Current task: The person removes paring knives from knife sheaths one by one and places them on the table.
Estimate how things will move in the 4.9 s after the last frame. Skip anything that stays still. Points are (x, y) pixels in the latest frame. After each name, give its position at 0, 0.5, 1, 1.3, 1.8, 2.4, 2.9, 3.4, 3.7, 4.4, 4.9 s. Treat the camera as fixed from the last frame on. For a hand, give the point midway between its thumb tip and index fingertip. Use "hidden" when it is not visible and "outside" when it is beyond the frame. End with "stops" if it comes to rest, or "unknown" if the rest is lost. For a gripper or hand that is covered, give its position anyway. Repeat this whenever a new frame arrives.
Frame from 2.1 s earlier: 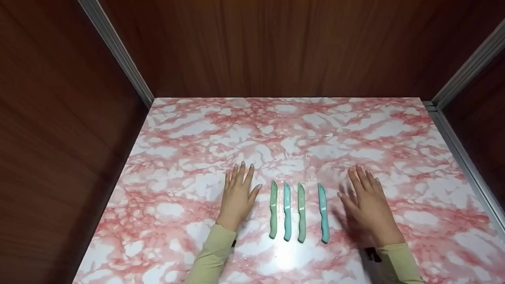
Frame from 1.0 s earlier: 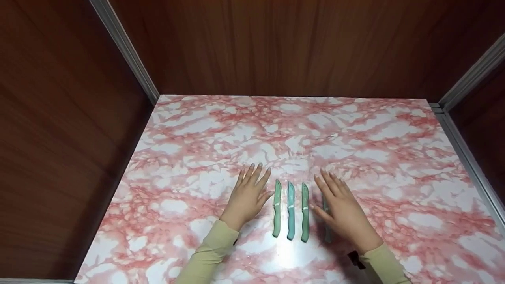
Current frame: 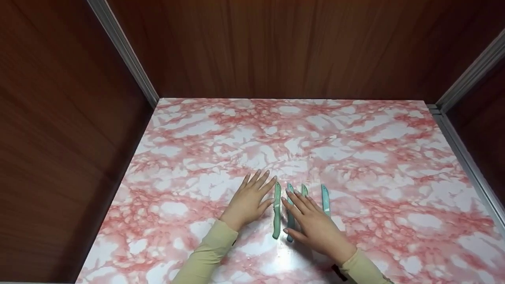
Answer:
right hand: (287, 212) (282, 219) (277, 226) (274, 229) (274, 231) (275, 228) stops

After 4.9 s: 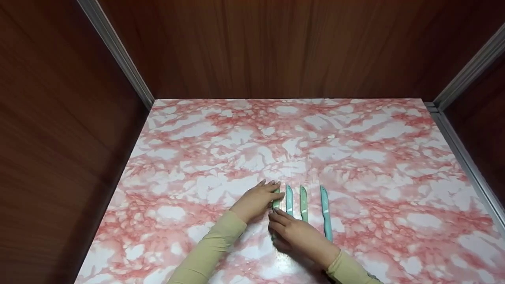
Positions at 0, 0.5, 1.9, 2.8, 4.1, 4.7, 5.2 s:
green-handled paring knife: (276, 214) (277, 213) (283, 208) (291, 205) (302, 201) stops
green knife sheath: (276, 197) (277, 197) (277, 193) (282, 195) (291, 198) stops
left hand: (283, 196) (283, 198) (284, 192) (288, 194) (295, 197) (299, 196) (302, 196)
right hand: (275, 229) (277, 229) (287, 223) (300, 219) (313, 207) (311, 202) (311, 199)

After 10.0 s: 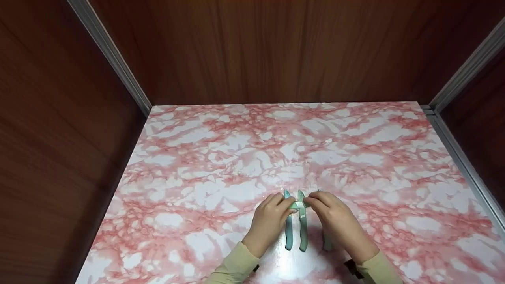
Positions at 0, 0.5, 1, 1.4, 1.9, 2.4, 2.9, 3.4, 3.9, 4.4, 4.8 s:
green-handled paring knife: (306, 204) (308, 204) (310, 205) (313, 204) (315, 204) (324, 200) (324, 199) (323, 199) (321, 199) stops
green knife sheath: (292, 205) (291, 206) (291, 206) (288, 205) (287, 204) (278, 200) (279, 199) (278, 196) (276, 199) stops
left hand: (300, 202) (300, 203) (299, 203) (296, 203) (295, 202) (286, 198) (287, 196) (285, 192) (284, 196) (288, 197) (288, 198)
right hand: (314, 201) (316, 201) (317, 201) (319, 202) (320, 201) (329, 199) (330, 198) (329, 199) (323, 197) (321, 200) (320, 202)

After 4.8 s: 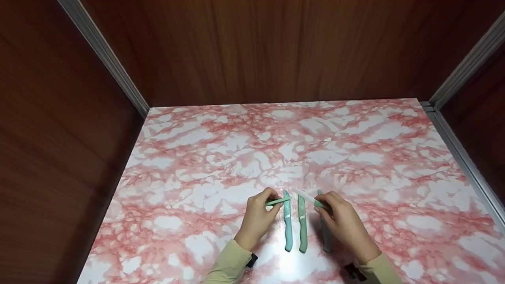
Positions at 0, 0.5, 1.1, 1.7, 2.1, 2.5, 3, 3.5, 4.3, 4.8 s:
green-handled paring knife: (317, 203) (317, 201) (314, 199) (311, 193) (309, 190) (300, 186) (291, 183) (282, 181) (270, 179) (267, 178)
green knife sheath: (277, 202) (277, 201) (277, 200) (276, 194) (275, 192) (270, 187) (263, 183) (258, 180) (251, 181) (248, 177)
left hand: (287, 199) (288, 200) (286, 195) (281, 186) (279, 184) (274, 180) (267, 177) (261, 174) (254, 174) (252, 171)
right hand: (319, 202) (318, 200) (315, 196) (313, 190) (311, 186) (302, 181) (293, 177) (283, 174) (272, 172) (270, 171)

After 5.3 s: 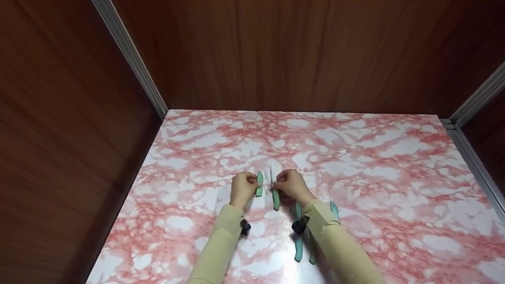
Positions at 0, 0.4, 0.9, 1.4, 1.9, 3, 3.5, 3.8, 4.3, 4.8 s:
left hand: (262, 178) (261, 178) (261, 179) (261, 179) (261, 179) (260, 179) (261, 180) (265, 179) (268, 177) (275, 179)
right hand: (278, 181) (273, 182) (272, 182) (272, 183) (272, 183) (275, 179) (279, 178) (279, 178) (279, 184) (282, 195)

